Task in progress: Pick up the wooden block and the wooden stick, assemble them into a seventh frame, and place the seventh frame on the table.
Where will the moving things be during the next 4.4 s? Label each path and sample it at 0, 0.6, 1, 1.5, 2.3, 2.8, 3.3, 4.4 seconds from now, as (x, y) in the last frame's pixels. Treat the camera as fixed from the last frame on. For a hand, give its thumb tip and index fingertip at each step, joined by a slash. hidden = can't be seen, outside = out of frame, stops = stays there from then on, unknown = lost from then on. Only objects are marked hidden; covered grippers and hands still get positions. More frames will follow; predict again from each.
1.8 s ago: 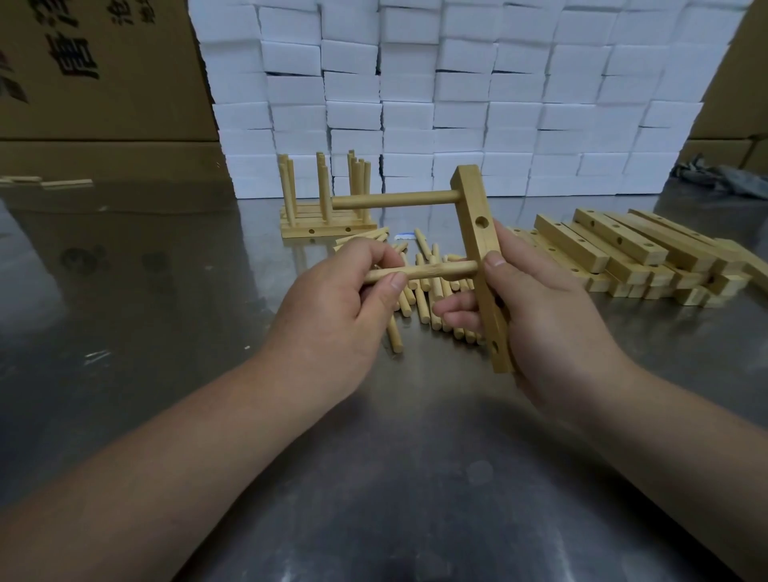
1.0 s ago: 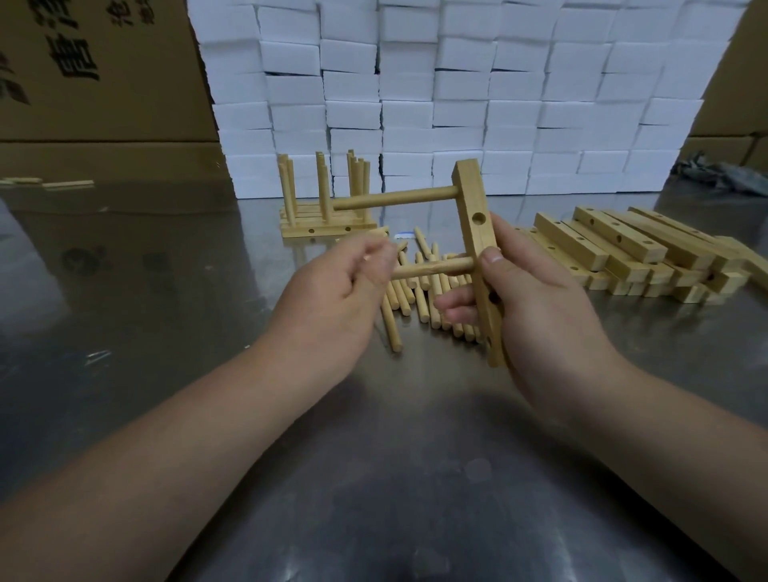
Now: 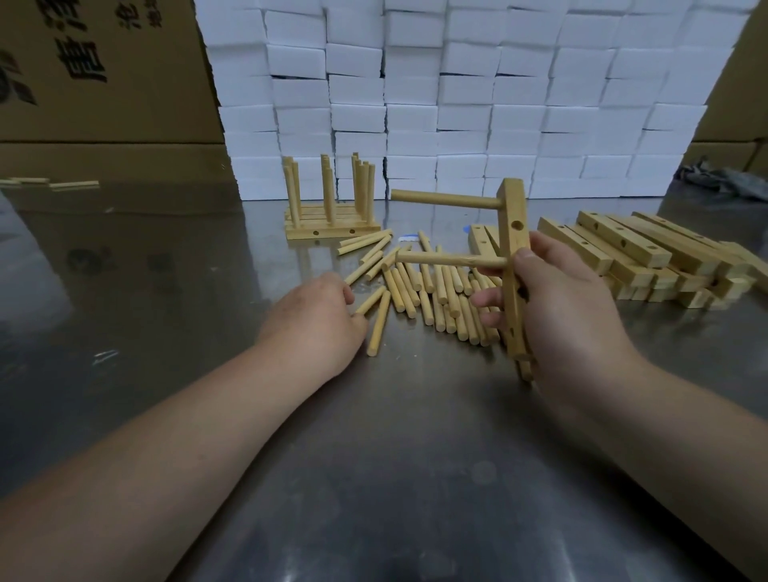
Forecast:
wooden block with holes and a fitted stick: (514, 268) (519, 269) (528, 271) (533, 267) (514, 267) (516, 252) (485, 258) (310, 193)
round wooden stick: (451, 259) (457, 251) (468, 245) (471, 240) (447, 257) (444, 249) (451, 195) (293, 146)
round wooden stick: (366, 305) (461, 306) (478, 316) (479, 326) (463, 338) (453, 331) (382, 223) (242, 157)
left hand: (357, 302)/(354, 294) (431, 304)/(455, 306) (447, 317)/(477, 285) (454, 325)/(481, 265) (466, 327)/(479, 354) (461, 309)/(462, 333) (388, 252)/(390, 247) (268, 201)/(258, 203)
right hand: (520, 247)/(520, 216) (517, 248)/(518, 224) (524, 249)/(515, 231) (529, 243)/(514, 226) (511, 241)/(503, 211) (508, 235)/(480, 227) (479, 245)/(479, 250) (386, 343)/(366, 328)

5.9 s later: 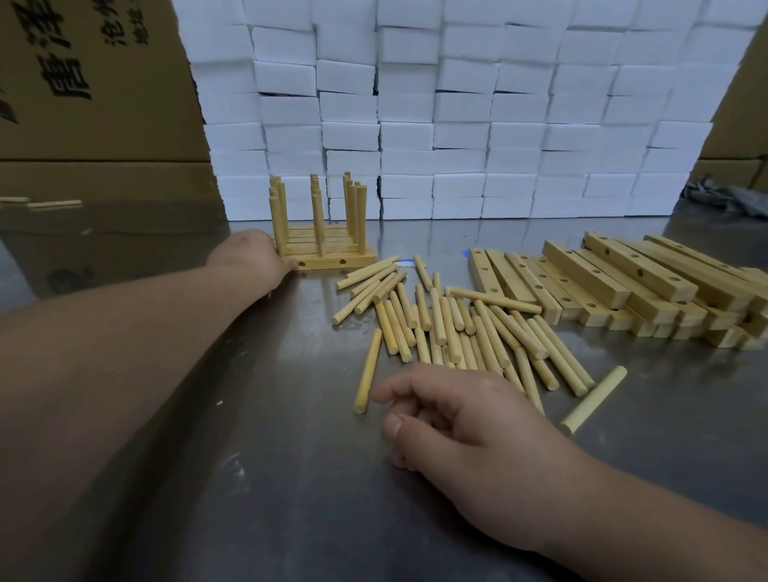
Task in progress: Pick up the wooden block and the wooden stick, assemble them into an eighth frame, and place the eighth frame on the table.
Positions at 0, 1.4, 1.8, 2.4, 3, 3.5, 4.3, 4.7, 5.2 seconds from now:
round wooden stick: (371, 268) (381, 272) (366, 258) (378, 288) (381, 333) (384, 335) (379, 345) hidden hidden
wooden block with holes: (533, 286) (533, 286) (533, 286) (533, 286) (533, 286) (541, 287) (559, 293) (530, 252) (412, 357)
left hand: (293, 257)/(274, 280) (371, 278)/(354, 285) (338, 271)/(348, 279) (353, 307)/(357, 290) (359, 317)/(376, 309) (353, 313)/(373, 305) (349, 309)/(368, 302) (319, 289)/(346, 290) (335, 284)/(360, 283)
right hand: (365, 423)/(360, 428) (374, 421)/(356, 410) (373, 416)/(350, 408) (560, 276)/(538, 264) (544, 294)/(545, 318) (551, 302)/(545, 326) (587, 295)/(579, 266) (613, 256)/(577, 230) (438, 313)/(418, 365)

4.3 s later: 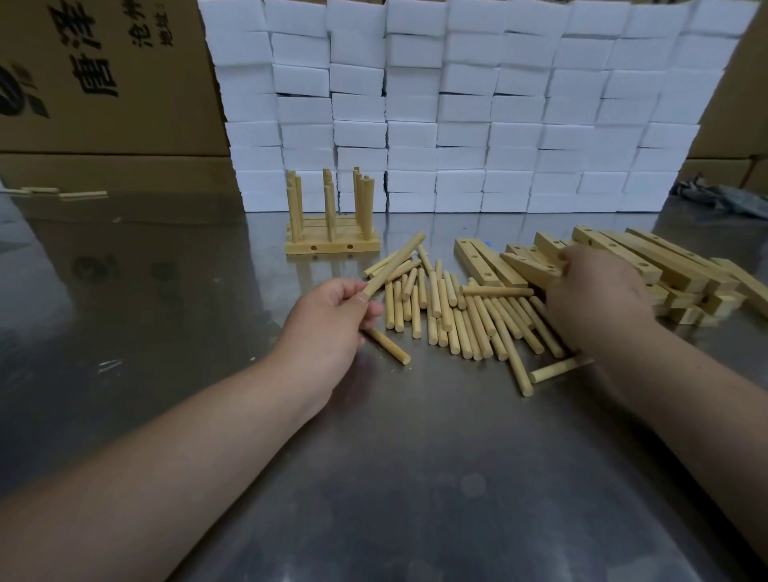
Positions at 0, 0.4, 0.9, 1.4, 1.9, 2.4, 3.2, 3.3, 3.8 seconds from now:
round wooden stick: (392, 265) (362, 239) (372, 222) (373, 270) (360, 260) (363, 261) (366, 269) (366, 268) (396, 223)
wooden block with holes: (536, 271) (509, 235) (408, 297) (463, 276) (446, 288) (450, 290) (446, 298) (446, 298) (466, 272)
left hand: (360, 285)/(377, 278) (336, 266)/(359, 266) (350, 261)/(371, 260) (338, 270)/(364, 265) (333, 262)/(353, 256) (337, 260)/(354, 248) (349, 262)/(364, 273) (348, 263)/(363, 278) (327, 238)/(321, 233)
right hand: (566, 277)/(561, 253) (584, 242)/(556, 220) (434, 283)/(418, 324) (480, 270)/(458, 263) (462, 282)/(435, 258) (461, 285)/(436, 260) (451, 294)/(428, 253) (450, 294)/(428, 254) (468, 271)/(449, 254)

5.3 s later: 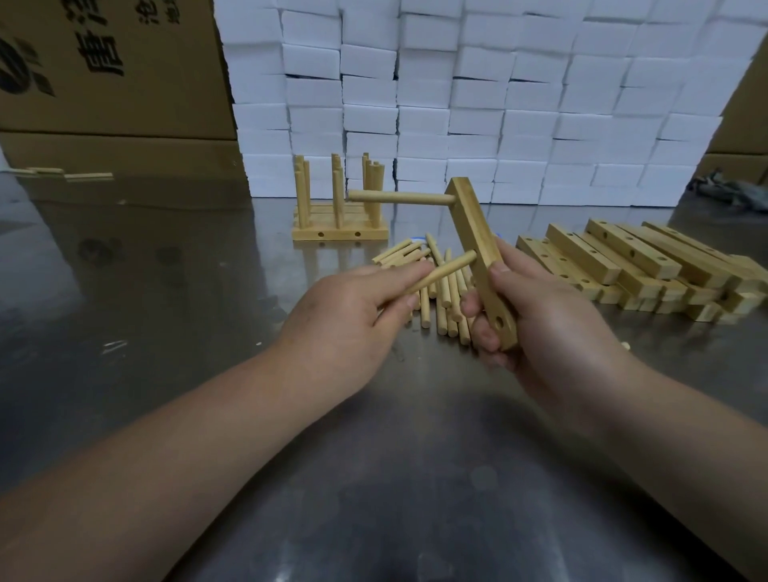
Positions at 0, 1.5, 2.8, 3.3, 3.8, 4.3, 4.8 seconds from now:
round wooden stick: (401, 198) (387, 214) (385, 218) (423, 190) (402, 209) (397, 213) (405, 194)
wooden block with holes: (482, 262) (473, 257) (473, 278) (499, 264) (488, 284) (484, 280) (486, 276)
round wooden stick: (430, 280) (420, 284) (403, 272) (420, 282) (423, 292) (423, 292) (435, 299)
left hand: (414, 291)/(441, 247) (418, 281)/(442, 280) (386, 244)/(432, 259) (412, 283)/(423, 273) (430, 291)/(443, 289) (431, 285)/(442, 290) (438, 310)/(435, 328)
right hand: (478, 260)/(448, 238) (473, 268)/(465, 230) (468, 272)/(448, 239) (496, 262)/(461, 238) (480, 279)/(452, 256) (473, 268)/(449, 237) (481, 262)/(458, 232)

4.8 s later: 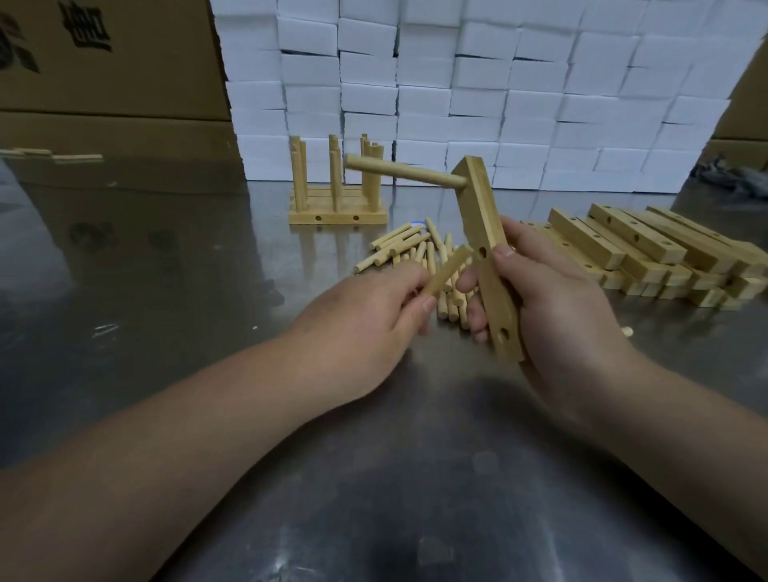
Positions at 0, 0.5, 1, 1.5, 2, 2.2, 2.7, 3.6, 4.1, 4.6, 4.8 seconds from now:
round wooden stick: (406, 172) (395, 188) (398, 191) (404, 193) (395, 194) (393, 194) (422, 175) (442, 165) (458, 157) (452, 164) (462, 160)
wooden block with holes: (490, 258) (479, 272) (481, 272) (487, 271) (483, 264) (482, 261) (497, 262) (517, 247) (518, 253) (509, 260) (516, 256)
round wooden stick: (437, 281) (406, 258) (409, 259) (417, 261) (432, 275) (435, 274) (413, 243) (460, 316) (446, 264) (448, 285) (449, 293)
left hand: (439, 293)/(436, 311) (427, 263)/(433, 249) (429, 264)/(440, 247) (397, 234)/(440, 252) (433, 273)/(450, 252) (439, 267)/(451, 248) (429, 250)/(440, 241) (467, 320)/(476, 312) (457, 283)/(474, 286) (470, 301)/(472, 283) (474, 308)/(475, 297)
right hand: (485, 243)/(461, 212) (475, 254)/(454, 226) (471, 253)/(436, 256) (478, 252)/(444, 244) (475, 253)/(444, 231) (478, 250)/(445, 224) (491, 243)/(460, 242) (515, 234)/(486, 251) (515, 234)/(486, 253) (507, 239)/(475, 253) (516, 236)/(484, 252)

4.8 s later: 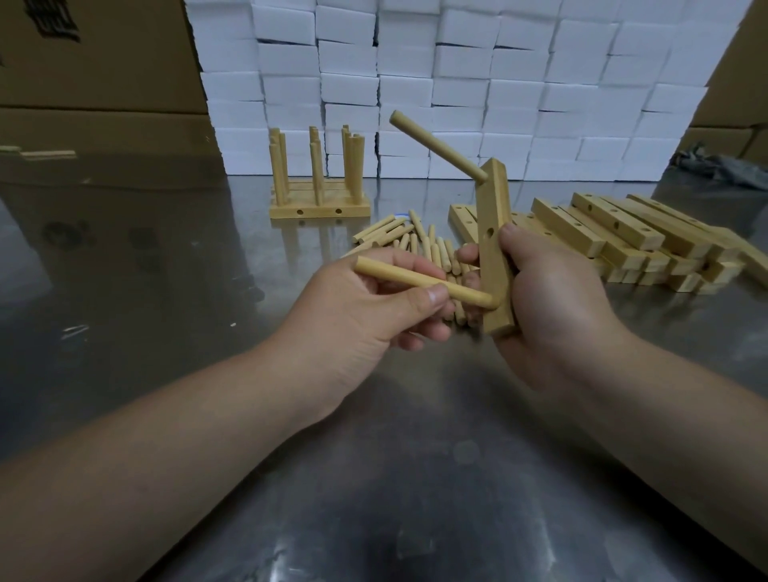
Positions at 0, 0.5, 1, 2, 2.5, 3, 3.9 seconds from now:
round wooden stick: (439, 148) (426, 147) (437, 152) (388, 161) (401, 163) (395, 168) (427, 166)
wooden block with holes: (496, 245) (490, 241) (503, 239) (479, 230) (480, 244) (476, 245) (491, 255)
round wooden stick: (426, 283) (423, 286) (439, 302) (436, 329) (431, 315) (429, 320) (434, 279)
round wooden stick: hidden hidden hidden (378, 269) hidden hidden (365, 278)
left hand: (451, 297)/(453, 286) (426, 282)/(467, 292) (426, 267)/(452, 298) (462, 320)/(449, 363) (455, 328)/(472, 302) (474, 328)/(494, 290) (363, 289)/(366, 256)
right hand: (496, 225)/(464, 241) (492, 223)/(460, 251) (503, 225)/(470, 250) (473, 232)/(444, 239) (473, 229)/(458, 247) (472, 234)/(451, 252) (489, 232)/(469, 226)

